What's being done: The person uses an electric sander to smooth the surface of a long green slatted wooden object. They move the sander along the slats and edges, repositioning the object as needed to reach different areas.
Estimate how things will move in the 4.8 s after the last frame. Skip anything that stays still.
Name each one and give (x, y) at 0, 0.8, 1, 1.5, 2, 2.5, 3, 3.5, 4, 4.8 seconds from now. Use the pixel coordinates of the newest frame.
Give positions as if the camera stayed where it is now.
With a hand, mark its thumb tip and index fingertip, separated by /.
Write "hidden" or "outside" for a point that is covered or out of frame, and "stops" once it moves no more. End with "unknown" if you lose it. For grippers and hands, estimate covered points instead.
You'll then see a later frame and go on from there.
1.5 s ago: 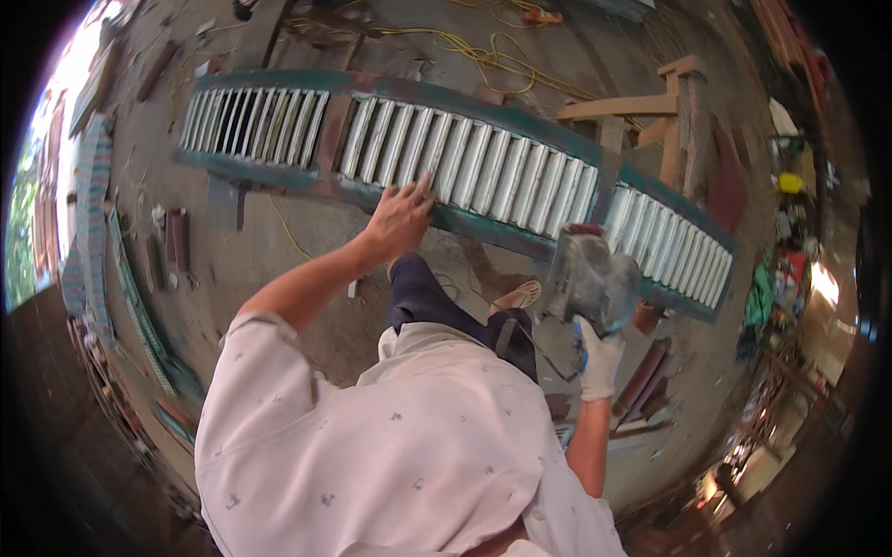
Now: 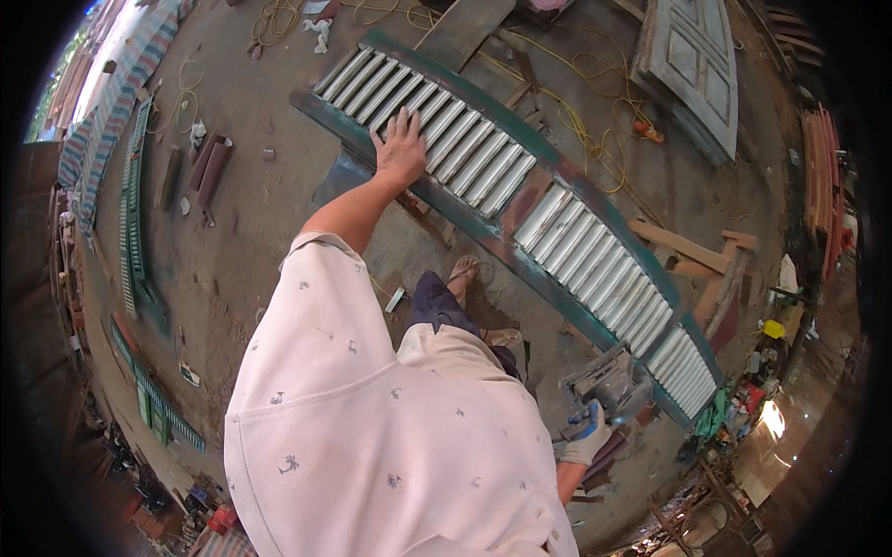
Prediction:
long green louvered wooden shutter: (564, 240) (593, 275) (591, 274) (617, 300) (641, 288) (620, 289) (631, 304) (618, 285) (632, 298) (653, 312)
gray electric sander: (608, 389) (582, 444) (573, 454) (580, 475) (702, 425) (697, 333) (732, 383) (724, 347) (721, 353) (754, 389)
left hand: (425, 134)/(415, 113) (481, 256)/(516, 244) (471, 237)/(512, 233) (475, 272)/(527, 247) (556, 231)/(569, 203) (541, 259)/(569, 234) (535, 257)/(569, 233) (541, 259)/(573, 235) (545, 258)/(573, 236) (567, 270)/(615, 254)
right hand: (596, 402)/(592, 404) (564, 453)/(564, 451) (557, 462)/(559, 460) (561, 484)/(563, 481) (691, 442)/(692, 435) (679, 368)/(703, 350) (727, 402)/(736, 392) (716, 370)/(744, 351) (707, 372)/(733, 371) (751, 394)/(760, 402)

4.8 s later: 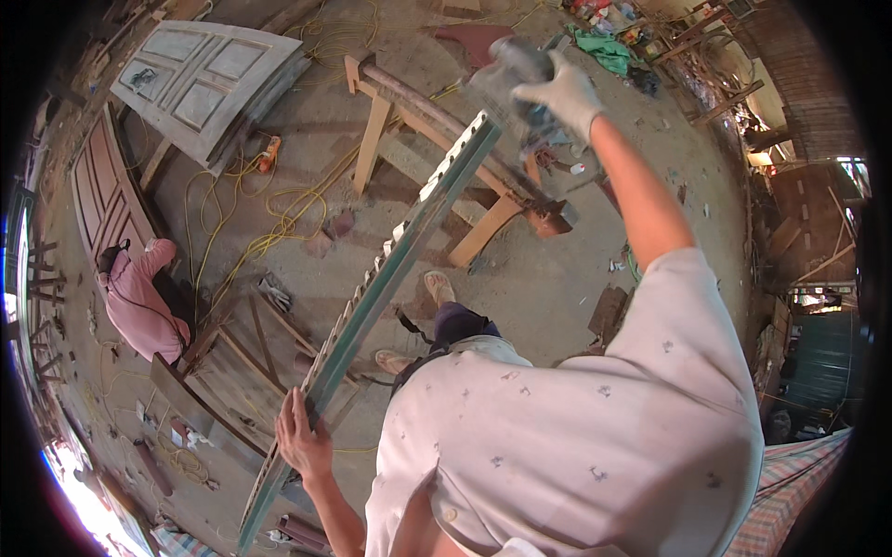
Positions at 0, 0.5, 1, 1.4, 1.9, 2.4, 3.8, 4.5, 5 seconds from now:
long green louvered wooden shutter: (381, 281) (393, 250) (420, 219) (418, 221) (441, 184) (444, 184) (344, 352) (289, 433) (298, 406)
gray electric sander: (516, 81) (489, 130) (563, 42) (497, 141) (556, 52) (561, 31) (475, 143) (291, 448) (332, 350)
left hand: (318, 419)/(295, 389) (329, 383)/(317, 352) (343, 367)/(330, 334) (356, 344)/(367, 301) (355, 350)/(361, 315) (354, 353)/(359, 319) (296, 468)/(264, 460) (288, 465)/(260, 465) (271, 498)/(242, 500)
right hand: (518, 92)/(544, 58) (496, 150)/(532, 95) (560, 35)/(592, 18) (505, 167)/(533, 120) (560, 55)/(590, 33) (566, 35)/(590, 16) (509, 150)/(475, 99) (323, 445)/(273, 430) (360, 357)/(297, 317)

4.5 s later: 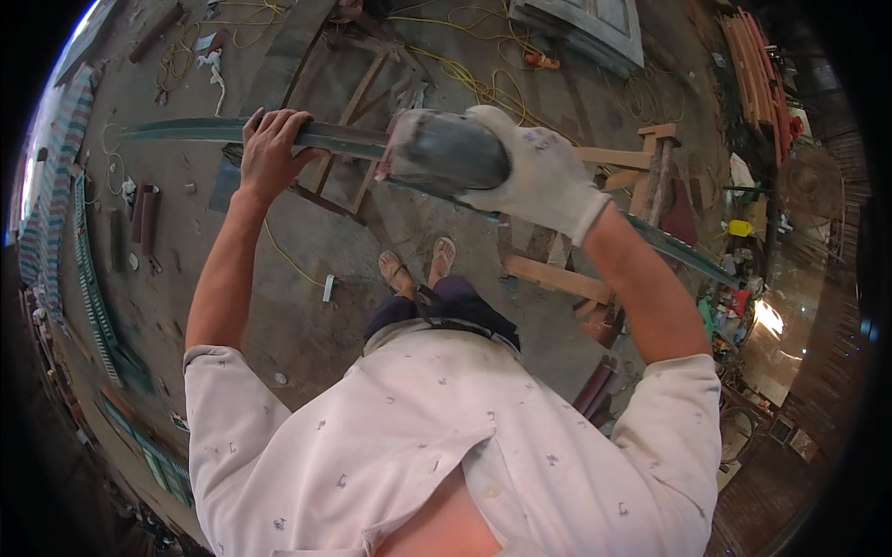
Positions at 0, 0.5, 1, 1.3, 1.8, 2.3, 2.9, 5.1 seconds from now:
long green louvered wooden shutter: (374, 145) (395, 150) (257, 126) (399, 149) (365, 139) (328, 139) (267, 133) (261, 128)
gray electric sander: (443, 152) (591, 189) (285, 117) (472, 162) (484, 147) (371, 134) (370, 129) (113, 133)
left hand: (320, 153)/(310, 115) (239, 145)/(225, 106) (242, 139)/(228, 109) (242, 138)/(227, 110) (250, 134)/(236, 102) (245, 134)/(228, 95) (229, 111)/(217, 89) (182, 119)/(196, 111)
right hand: (469, 193)/(470, 126) (605, 218)/(616, 154) (305, 150)/(298, 84) (496, 199)/(495, 121) (492, 172)/(506, 109) (373, 154)/(396, 85) (370, 155)/(416, 95) (113, 143)/(116, 103)

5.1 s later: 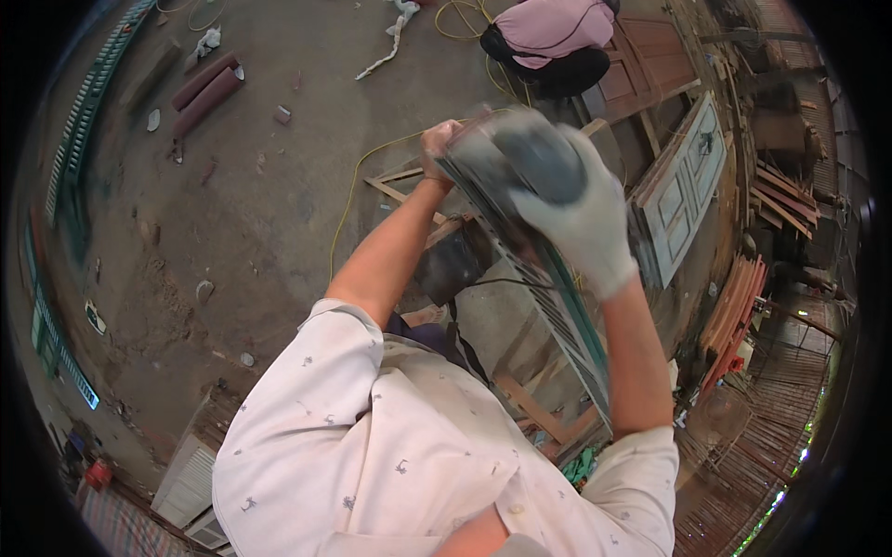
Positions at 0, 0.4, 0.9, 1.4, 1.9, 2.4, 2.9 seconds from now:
long green louvered wooden shutter: (555, 290) (552, 292) (555, 276) (546, 275) (550, 311) (542, 303) (494, 236)
gray electric sander: (516, 164) (576, 264) (498, 112) (614, 376) (571, 228) (618, 416) (615, 341)
left hand: (461, 136)/(471, 138) (461, 120)/(470, 127) (477, 131)/(473, 131) (461, 115)/(466, 123) (437, 105)/(444, 105) (436, 95)/(441, 101) (429, 86)/(422, 87)
right hand: (529, 208)/(562, 148) (575, 295)/(612, 243) (500, 146)/(531, 85) (612, 392)/(641, 365) (557, 270)/(587, 243) (621, 422)/(634, 419) (597, 354)/(633, 340)

